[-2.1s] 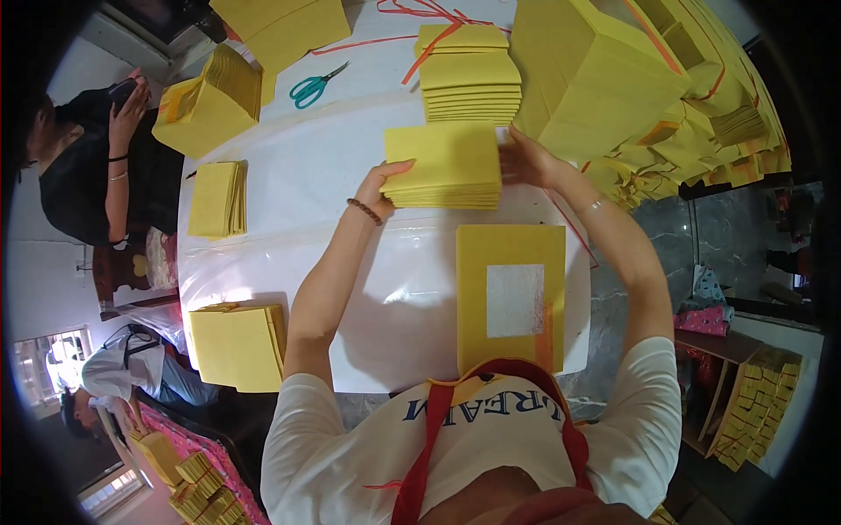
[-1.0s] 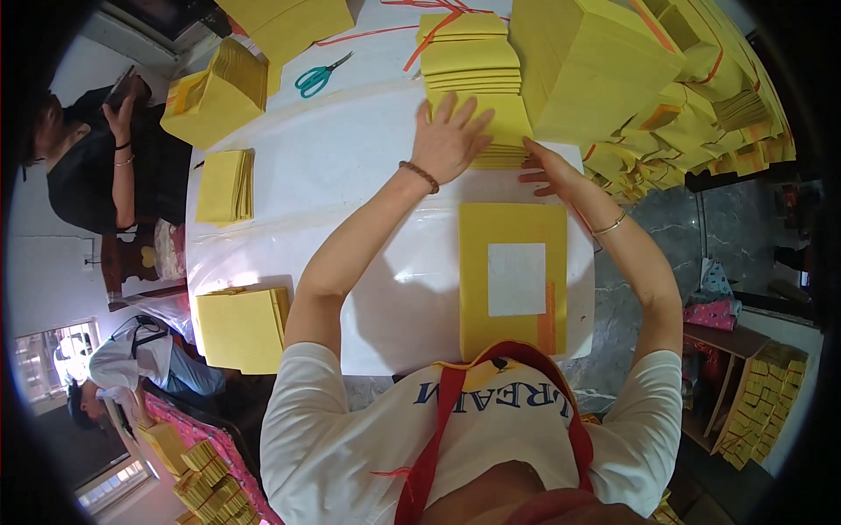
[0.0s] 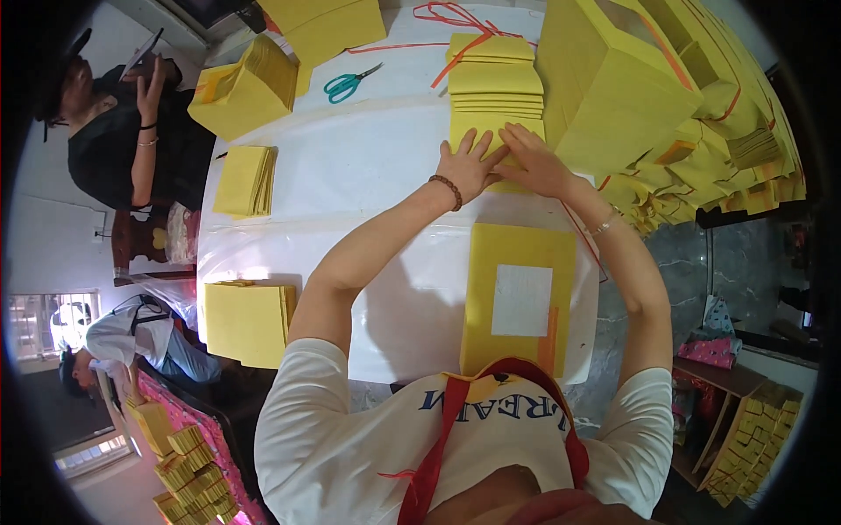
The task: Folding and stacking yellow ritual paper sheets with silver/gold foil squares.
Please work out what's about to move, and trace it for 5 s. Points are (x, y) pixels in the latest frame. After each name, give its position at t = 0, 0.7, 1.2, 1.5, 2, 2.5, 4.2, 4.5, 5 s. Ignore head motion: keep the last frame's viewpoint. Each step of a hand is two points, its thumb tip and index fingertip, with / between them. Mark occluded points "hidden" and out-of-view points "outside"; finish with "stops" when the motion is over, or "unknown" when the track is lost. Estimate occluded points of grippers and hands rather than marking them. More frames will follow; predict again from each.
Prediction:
stack of folded yellow paper: (497, 147) (499, 206) stops
stack of yellow sheets with foil squares: (519, 301) (518, 293) (503, 294) (500, 292) (502, 270) stops
thin bunch of yellow foil sheets: hidden hidden hidden hidden hidden (506, 347) (495, 338) (496, 317) (495, 311)
left hand: (498, 180)/(505, 147) (438, 278)/(440, 249) (447, 284)/(446, 253) (440, 278)/(450, 251) (478, 349)/(481, 313) (486, 349)/(488, 343) (453, 347)/(458, 333) (458, 313)/(461, 299) (458, 307)/(439, 264)
right hand: (501, 167)/(506, 131) (583, 296)/(567, 270) (563, 291)/(544, 264) (559, 292)/(542, 262) (575, 330)/(555, 294) (573, 316)/(545, 299) (533, 356)/(530, 343) (534, 325)/(537, 302) (532, 319)/(539, 291)

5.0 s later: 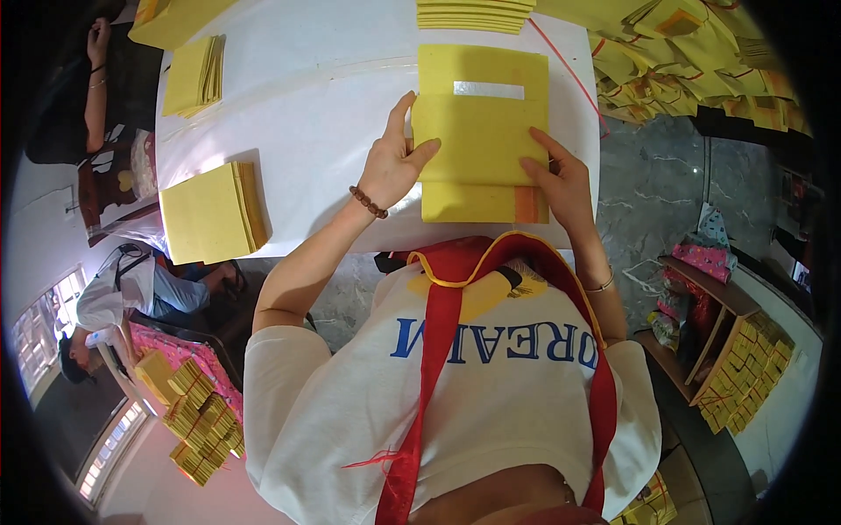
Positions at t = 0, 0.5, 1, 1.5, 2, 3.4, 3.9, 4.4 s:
thin bunch of yellow foil sheets: (480, 140) (481, 139) (477, 141) (482, 143) (479, 137) (362, 84) stops
left hand: (434, 145)/(408, 101) (495, 176)/(499, 130) (508, 209)/(510, 155) (484, 168)/(500, 124) (480, 182)/(495, 147) (383, 94)/(379, 81) (475, 204)/(486, 183) (477, 220)/(488, 187)
right hand: (525, 162)/(531, 133) (524, 160)/(531, 132) (511, 187)/(529, 145) (477, 225)/(490, 170) (484, 217)/(494, 164) (531, 168)/(530, 152) (547, 161)/(529, 157) (563, 168)/(529, 144)

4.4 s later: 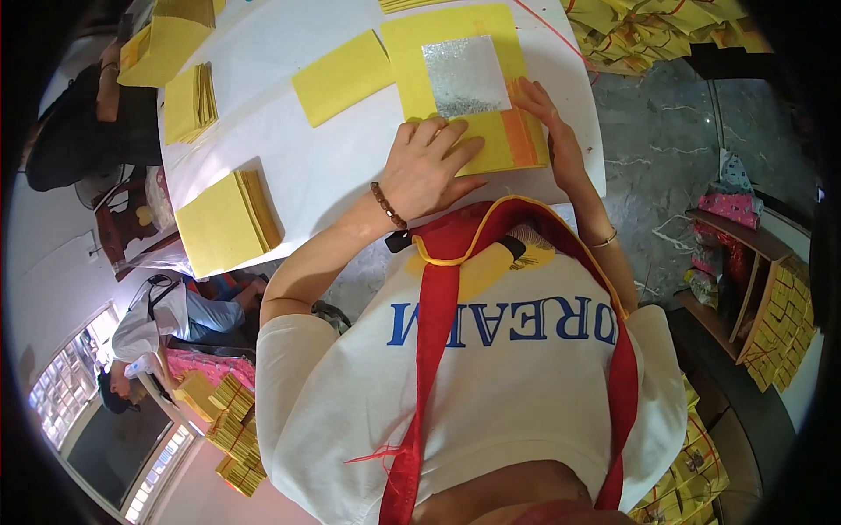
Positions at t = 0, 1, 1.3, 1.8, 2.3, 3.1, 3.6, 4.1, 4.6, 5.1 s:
thin bunch of yellow foil sheets: (478, 119) (475, 117) (481, 123) (482, 123) (480, 122) (473, 116) (470, 115) (468, 91) (475, 115) (478, 95)
left hand: (476, 180)/(480, 144) (470, 181)/(467, 132) (465, 163)/(468, 147) (460, 137)/(459, 138) (460, 137)/(461, 139) (422, 138)/(438, 115) (429, 142)/(432, 130) (427, 98)/(431, 91) (439, 163)/(448, 148) (431, 27)/outside
right hand: (552, 112)/(514, 97) (568, 125)/(530, 109) (567, 121)/(528, 117) (565, 117)/(530, 112) (564, 116)/(528, 111) (526, 128)/(526, 107) (530, 146)/(523, 130) (512, 105)/(518, 72) (544, 155)/(538, 136) (544, 136)/(530, 120)

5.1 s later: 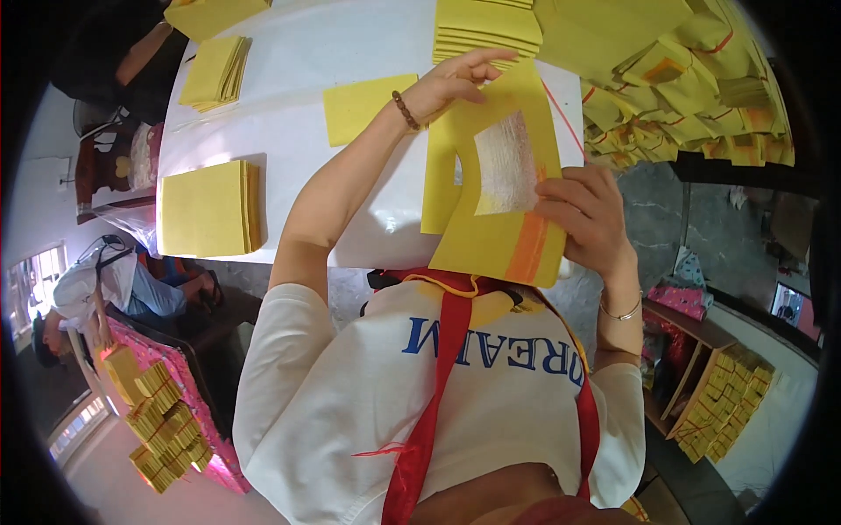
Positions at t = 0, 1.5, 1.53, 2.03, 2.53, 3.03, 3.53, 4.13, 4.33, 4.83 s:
thin bunch of yellow foil sheets: (505, 171) (494, 166) (494, 165) (486, 167) (485, 167) (489, 166) (485, 167) (487, 167) (485, 164) (372, 97)
left hand: (483, 97)/(509, 62) (445, 186)/(449, 169) (446, 187)/(449, 164) (442, 191)/(423, 135) (440, 184)/(439, 147) (484, 191)/(490, 159) (495, 242)/(508, 192) (481, 209)/(500, 181) (484, 194)/(500, 168) (372, 117)/(381, 89)
right hand: (549, 220)/(546, 206) (535, 203)/(537, 187) (536, 198)/(540, 180) (526, 199)/(529, 178) (526, 192)/(528, 176) (526, 191)/(528, 174) (499, 228)/(511, 192) (494, 235)/(495, 200) (550, 208)/(553, 181) (536, 205)/(534, 193)

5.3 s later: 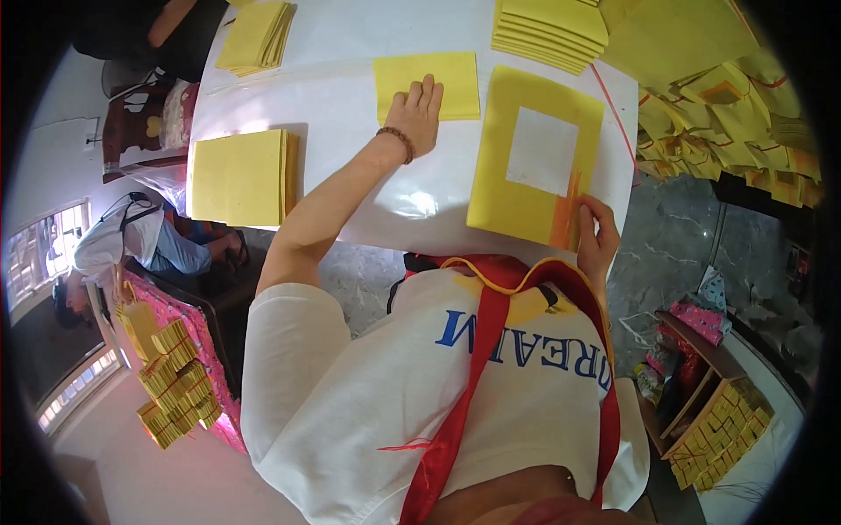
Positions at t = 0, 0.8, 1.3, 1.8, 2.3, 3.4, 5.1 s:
thin bunch of yellow foil sheets: (427, 87) (451, 93) stops
thin bunch of yellow foil sheets: hidden (534, 189) (536, 200) (542, 193) (538, 188) (535, 170) (428, 76)
left hand: (431, 116)/(437, 84) (512, 239)/(535, 211) (523, 211)/(524, 205) (515, 190)/(519, 183) (473, 198)/(501, 186) (512, 168)/(519, 125) (423, 103)/(438, 77)
right hand: (584, 210)/(583, 199) (578, 200)/(583, 184) (578, 198)/(579, 182) (569, 211)/(570, 198) (573, 240)/(574, 225) (570, 191)/(580, 174) (572, 211)/(577, 191)

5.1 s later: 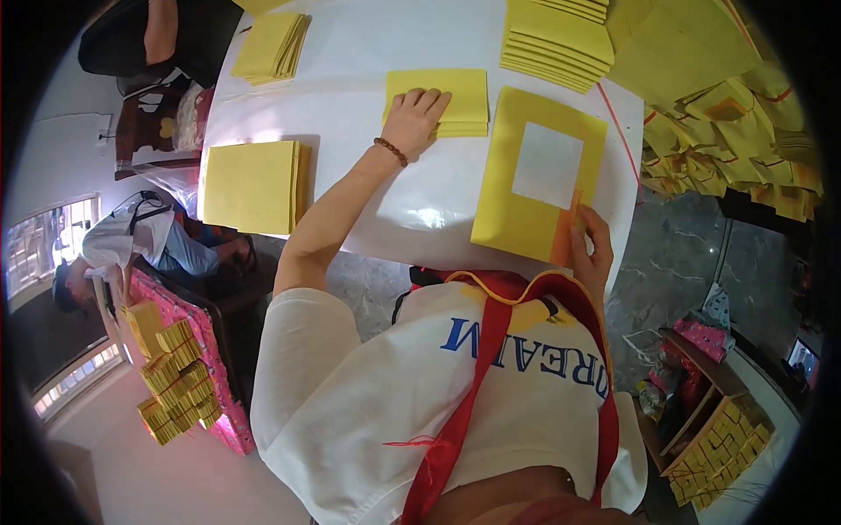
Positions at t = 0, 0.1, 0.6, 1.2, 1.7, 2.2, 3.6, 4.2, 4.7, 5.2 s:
thin bunch of yellow foil sheets: hidden hidden hidden (538, 206) (539, 214) (541, 219) (534, 190) (535, 189) (534, 193) (535, 186)
left hand: (432, 122)/(447, 97) (442, 129)/(449, 103) (449, 143)/(447, 103) (517, 250)/(533, 232) (526, 222)/(523, 219) (526, 220)/(523, 219) (492, 189)/(488, 147) (500, 183)/(505, 134) (541, 245)/(559, 208) (515, 231)/(535, 195)
right hand: (574, 231)/(580, 211) (575, 231)/(579, 213) (574, 228)/(577, 213) (574, 227)/(567, 216) (587, 220)/(567, 216) (588, 223)/(570, 215) (573, 220)/(583, 195) (569, 213)/(579, 191) (535, 240)/(555, 200) (514, 255)/(524, 211)

